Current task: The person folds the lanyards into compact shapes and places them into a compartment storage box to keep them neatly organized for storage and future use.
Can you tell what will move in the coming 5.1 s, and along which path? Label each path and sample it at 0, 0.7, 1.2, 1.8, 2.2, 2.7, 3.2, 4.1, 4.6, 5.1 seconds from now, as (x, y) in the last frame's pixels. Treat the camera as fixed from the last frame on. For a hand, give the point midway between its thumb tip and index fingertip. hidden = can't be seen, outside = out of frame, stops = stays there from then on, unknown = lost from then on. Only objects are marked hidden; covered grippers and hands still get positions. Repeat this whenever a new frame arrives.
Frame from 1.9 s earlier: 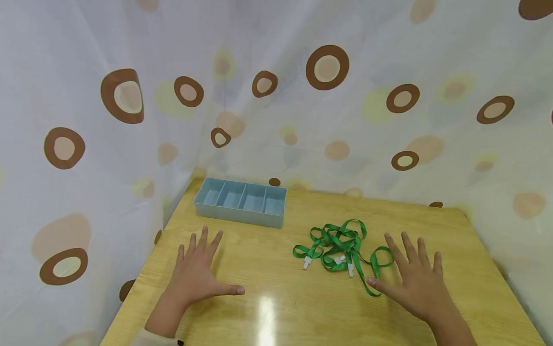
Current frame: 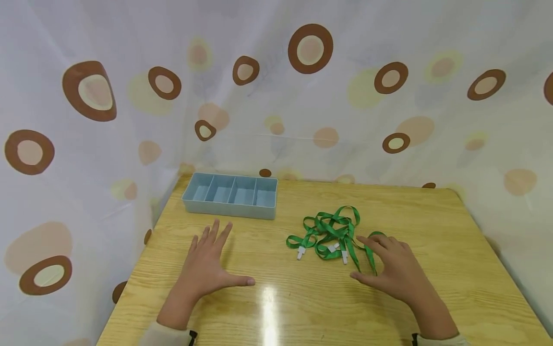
left hand: (250, 246) (255, 248) (257, 247) (263, 248) unknown
right hand: (356, 253) (349, 261) (349, 263) (347, 264) (348, 266) (346, 265) (344, 265) (346, 268) (343, 270) (339, 262)

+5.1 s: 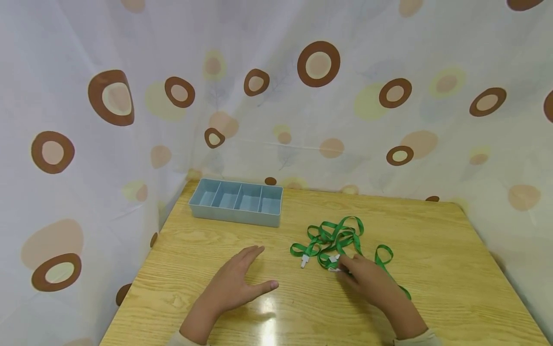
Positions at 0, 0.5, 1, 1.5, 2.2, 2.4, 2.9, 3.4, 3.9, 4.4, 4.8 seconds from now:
green lanyard with white clip: (373, 261) (375, 261) (370, 261) (370, 262) (367, 262) (367, 262) (366, 262) (364, 265) stops
left hand: (277, 259) (280, 254) (292, 253) (305, 265) (308, 274) stops
right hand: (342, 271) (331, 262) (319, 263) (310, 268) (309, 275) (310, 278) (308, 276) (307, 277) (310, 274) (310, 274) (306, 276)

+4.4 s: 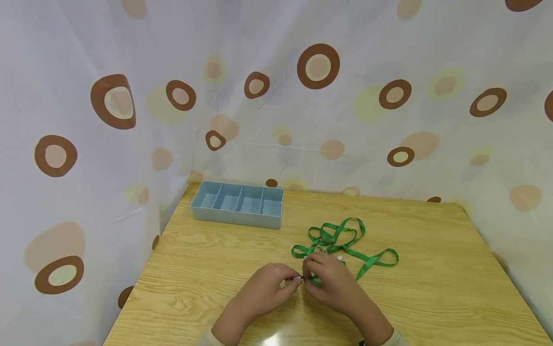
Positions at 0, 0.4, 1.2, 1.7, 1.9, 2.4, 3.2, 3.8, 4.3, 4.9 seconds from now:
green lanyard with white clip: (364, 266) (362, 266) (358, 265) (358, 264) (358, 263) (341, 277) (337, 283) (336, 282) (331, 276) (332, 274)
left hand: (307, 277) (306, 277) (305, 276) (303, 274) (303, 273) (299, 269) (295, 264) (286, 256) (280, 251) (276, 248)
right hand: (311, 276) (307, 278) (310, 282) (315, 278) (319, 278) (331, 281) (346, 288) (348, 288) (342, 281) (344, 278)

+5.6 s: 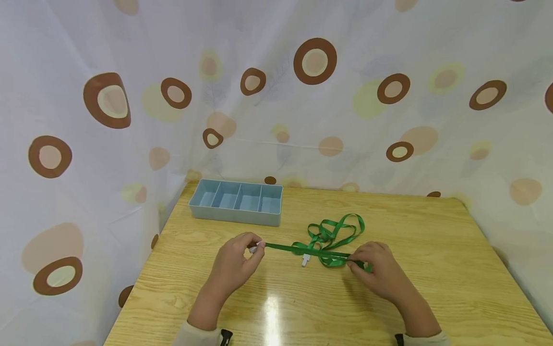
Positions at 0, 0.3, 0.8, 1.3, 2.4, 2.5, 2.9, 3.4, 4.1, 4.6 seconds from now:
green lanyard with white clip: (330, 255) (330, 252) (330, 251) (326, 248) (326, 249) (326, 249) (324, 249) stops
left hand: (271, 243) (270, 242) (267, 241) (263, 239) (256, 237) (256, 237) (253, 236) (251, 236) (244, 233) (243, 233)
right hand: (350, 261) (354, 258) (363, 257) (369, 255) (386, 260) (387, 261) (396, 263) (403, 264) (409, 261) (410, 260)

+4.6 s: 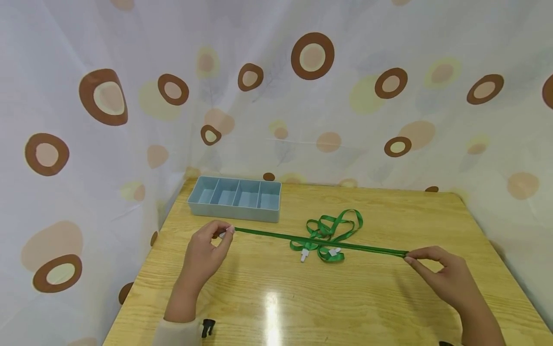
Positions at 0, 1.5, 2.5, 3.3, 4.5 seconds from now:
green lanyard with white clip: (320, 242) (315, 230) (320, 231) (319, 230) (320, 226)
left hand: (242, 229) (238, 212) (237, 214) (242, 212) (236, 210)
right hand: (408, 255) (412, 237) (416, 236) (407, 232) (413, 225)

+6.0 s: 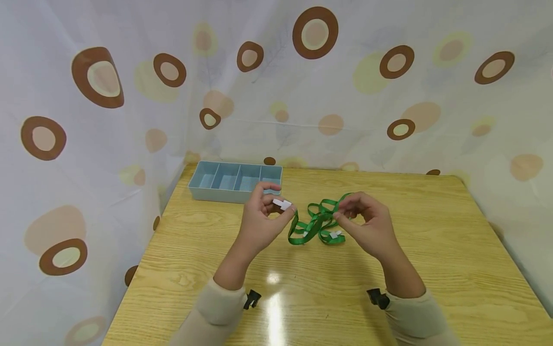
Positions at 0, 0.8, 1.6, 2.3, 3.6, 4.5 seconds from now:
green lanyard with white clip: (305, 234) (309, 234) (313, 225) (313, 229) (308, 213) (305, 213)
left hand: (294, 198) (318, 206) (314, 207) (315, 206) (293, 186) (276, 185)
right hand: (342, 211) (326, 217) (325, 216) (326, 213) (321, 223) (335, 221)

